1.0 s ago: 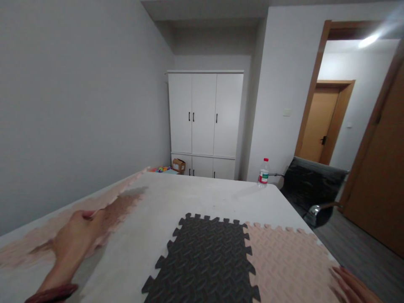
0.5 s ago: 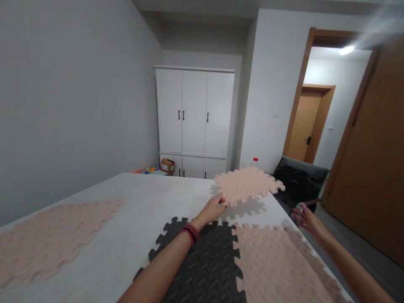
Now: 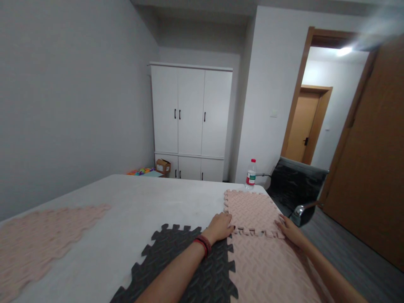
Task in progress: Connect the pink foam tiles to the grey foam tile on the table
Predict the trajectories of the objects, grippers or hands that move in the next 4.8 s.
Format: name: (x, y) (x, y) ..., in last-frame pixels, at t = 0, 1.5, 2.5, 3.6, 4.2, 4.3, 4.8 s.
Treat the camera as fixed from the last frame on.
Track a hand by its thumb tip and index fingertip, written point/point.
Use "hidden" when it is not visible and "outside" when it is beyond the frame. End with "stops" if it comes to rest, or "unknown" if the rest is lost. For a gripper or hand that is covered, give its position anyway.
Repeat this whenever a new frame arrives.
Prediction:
pink foam tile: (41, 241) (41, 241) hidden (201, 208) stops
left hand: (234, 227)/(232, 223) (253, 251)/(251, 235) unknown
right hand: (277, 221)/(280, 215) (256, 225)/(264, 217) (257, 227)/(265, 218) unknown

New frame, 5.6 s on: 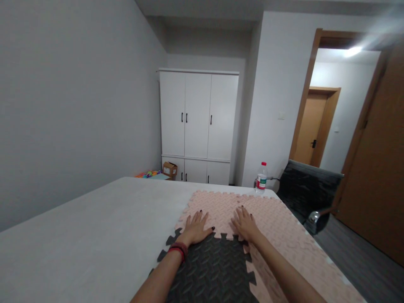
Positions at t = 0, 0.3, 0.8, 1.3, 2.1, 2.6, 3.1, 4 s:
left hand: (213, 229)/(208, 214) (213, 231)/(208, 214) (214, 232)/(207, 215) (215, 232)/(209, 215) (240, 208)/(240, 202) (241, 207)/(240, 201) (243, 202)/(241, 196) (248, 211)/(246, 204)
right hand: (234, 220)/(239, 210) (223, 223)/(230, 212) (229, 219)/(231, 211) (299, 234)/(301, 226) (298, 234)/(299, 225) unknown

